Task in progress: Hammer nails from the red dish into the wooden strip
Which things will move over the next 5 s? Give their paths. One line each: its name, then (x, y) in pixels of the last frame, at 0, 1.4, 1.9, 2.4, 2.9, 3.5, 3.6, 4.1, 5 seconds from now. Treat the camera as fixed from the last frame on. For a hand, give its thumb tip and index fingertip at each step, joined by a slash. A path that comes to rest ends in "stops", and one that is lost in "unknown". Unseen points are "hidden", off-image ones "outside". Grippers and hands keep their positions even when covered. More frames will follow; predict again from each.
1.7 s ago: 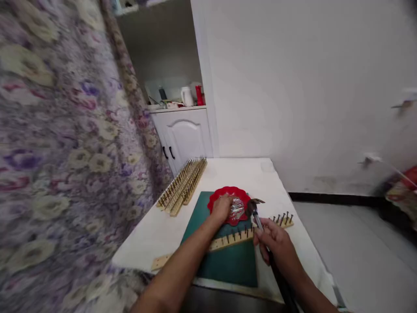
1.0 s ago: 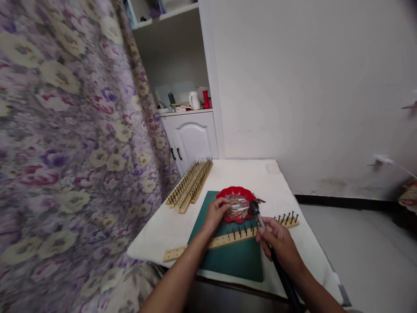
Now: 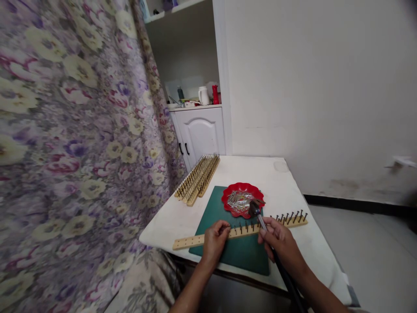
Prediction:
claw hammer with black handle: (270, 245) (256, 247) (275, 240) (281, 236) (276, 237) (277, 233) (277, 232) (282, 224) (278, 231)
steel nail: (230, 228) (222, 232) hidden hidden hidden hidden hidden hidden hidden
left hand: (229, 228)/(230, 230) (222, 235)/(224, 230) (227, 239)/(228, 233) (226, 237)/(227, 230) (223, 237)/(225, 234) (223, 238)/(224, 230) (223, 231)/(224, 227) (247, 199)/(250, 197) (242, 199)/(241, 199)
right hand: (259, 227)/(258, 223) (246, 232)/(244, 227) (265, 221)/(262, 216) (273, 218)/(269, 213) (266, 221)/(263, 216) (268, 217)/(265, 213) (268, 217)/(265, 213) (274, 208)/(271, 205) (269, 212)/(267, 208)

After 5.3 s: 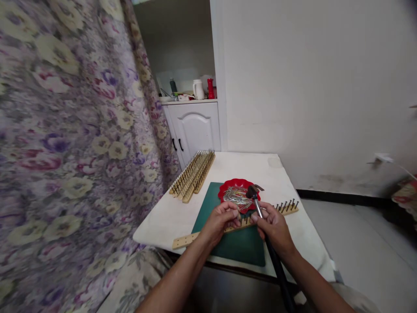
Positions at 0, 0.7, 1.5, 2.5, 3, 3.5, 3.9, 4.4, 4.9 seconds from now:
claw hammer with black handle: (266, 234) (270, 242) (257, 255) (254, 258) (272, 234) (273, 232) (273, 234) (268, 235) (267, 242)
steel nail: (238, 211) (231, 223) (232, 226) (229, 226) (231, 223) hidden hidden hidden hidden
steel nail: hidden hidden hidden hidden hidden hidden (239, 190) (245, 204) (243, 227)
left hand: (240, 211)/(238, 211) (229, 223)/(230, 228) (230, 226)/(231, 230) (228, 228)/(229, 234) (228, 212)/(231, 214) (237, 197)/(240, 199) (237, 196)/(239, 198) (245, 202)/(241, 200) (244, 228)/(242, 230)
right hand: (253, 214)/(254, 205) (256, 220)/(255, 214) (242, 238)/(241, 231) (239, 243)/(237, 235) (261, 214)/(260, 212) (262, 212)/(260, 210) (260, 212)/(259, 210) (255, 212)/(255, 207) (253, 222)/(254, 211)

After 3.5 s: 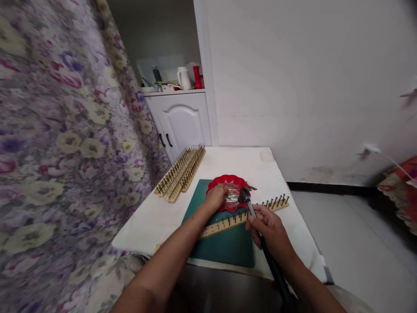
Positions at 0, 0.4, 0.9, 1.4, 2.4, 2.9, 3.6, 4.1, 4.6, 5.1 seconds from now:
claw hammer with black handle: (261, 237) (260, 238) (255, 239) (254, 247) (243, 253) (241, 255) (232, 262) (241, 249) (256, 237) (255, 236)
steel nail: hidden (227, 189) (231, 206) (229, 231) (212, 227) (213, 226) (210, 229) (211, 228) hidden hidden
left hand: (226, 196)/(229, 197) (226, 195)/(227, 197) (232, 204)/(228, 201) (230, 232)/(228, 234) (209, 227)/(211, 228) (210, 227)/(213, 228) (209, 228)/(210, 233) (207, 228)/(210, 227) (222, 198)/(226, 200) (224, 198)/(225, 201)
right hand: (248, 215)/(247, 212) (247, 214)/(247, 212) (241, 215)/(242, 208) (239, 226)/(240, 213) (230, 235)/(230, 225) (226, 238)/(226, 228) (217, 244)/(215, 234) (228, 231)/(227, 223) (244, 215)/(244, 211) (243, 214)/(243, 209)

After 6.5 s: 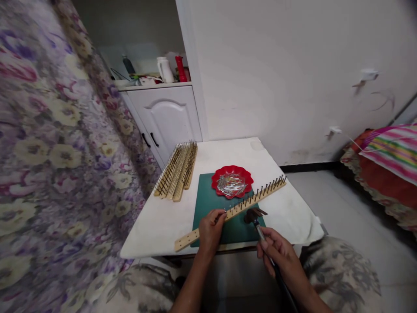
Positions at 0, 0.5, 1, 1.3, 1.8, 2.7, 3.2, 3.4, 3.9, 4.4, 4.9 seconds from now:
claw hammer with black handle: (270, 256) (258, 255) (247, 246) (246, 248) (264, 206) (266, 204) (266, 215) (266, 220) (263, 223) (260, 227) (249, 236)
steel nail: hidden hidden hidden hidden hidden (220, 180) (208, 207) (215, 218) (217, 215) (219, 216) (219, 219)
left hand: (225, 214)/(227, 216) (226, 215)/(229, 218) (225, 216)/(228, 221) (224, 218)/(228, 221) (215, 209)/(217, 211) (220, 182)/(221, 183) (209, 208)/(209, 207) (214, 217)/(211, 214) (218, 214)/(217, 216) (218, 217)/(220, 218) (218, 218)/(221, 220)
right hand: (262, 239)/(256, 234) (248, 235)/(243, 230) (236, 228)/(234, 225) (236, 230)/(232, 228) (252, 189)/(248, 188) (255, 189)/(251, 188) (254, 199)/(248, 197) (252, 204)/(247, 201) (251, 208)/(246, 206) (246, 213)/(242, 210) (234, 224)/(230, 220)

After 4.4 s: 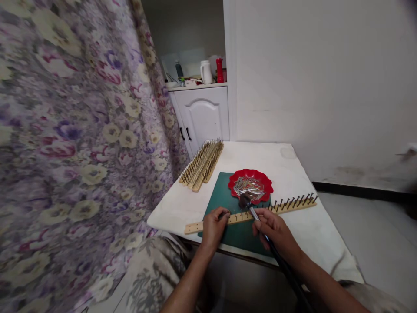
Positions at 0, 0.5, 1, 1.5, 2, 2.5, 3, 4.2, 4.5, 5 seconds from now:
claw hammer with black handle: (267, 239) (253, 244) (255, 246) (286, 227) (296, 225) (296, 224) (292, 220) (289, 219) (288, 221) (287, 228)
wooden strip partly filled with nails: (250, 216) (250, 216) (250, 216) (252, 214) (258, 212) (256, 213) stops
steel nail: hidden hidden hidden hidden hidden hidden hidden hidden (243, 183) (221, 207)
left hand: (228, 215)/(229, 216) (228, 216)/(230, 219) (228, 216)/(230, 219) (226, 225)/(227, 219) (233, 223)/(233, 213) (227, 222)/(229, 216) (227, 225)/(228, 212) unknown
right hand: (254, 220)/(252, 215) (239, 226)/(237, 221) (241, 228)/(238, 222) (276, 207)/(271, 200) (286, 204)/(279, 197) (285, 203)/(279, 197) (282, 203)/(276, 196) (277, 200)/(272, 195) (277, 200)/(272, 196) (273, 205)/(270, 201)

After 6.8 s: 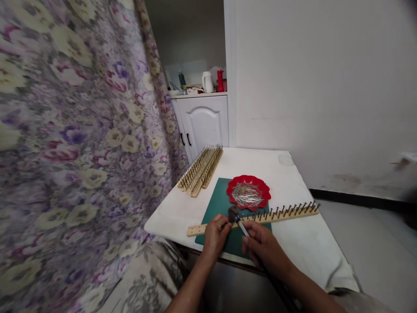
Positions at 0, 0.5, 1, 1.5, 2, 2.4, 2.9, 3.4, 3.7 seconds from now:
claw hammer with black handle: (255, 252) (256, 252) (268, 242) (282, 231) (281, 230) (280, 230) (278, 234) (265, 245) (259, 248)
steel nail: hidden hidden hidden hidden hidden (245, 190) (224, 200) (224, 219) (225, 221)
left hand: (230, 223)/(231, 230) (230, 223)/(232, 229) (228, 221)/(231, 223) (240, 197)/(243, 198) (244, 197)/(246, 198) (245, 194)/(245, 196) (225, 197)/(225, 198) (224, 219)/(225, 221) (224, 219)/(226, 221)
right hand: (242, 237)/(241, 231) (243, 238)/(240, 231) (255, 223)/(252, 218) (272, 207)/(270, 206) (270, 207)/(267, 204) (269, 207)/(266, 205) (267, 212)/(264, 209) (251, 228)/(249, 222) (246, 232)/(245, 226)

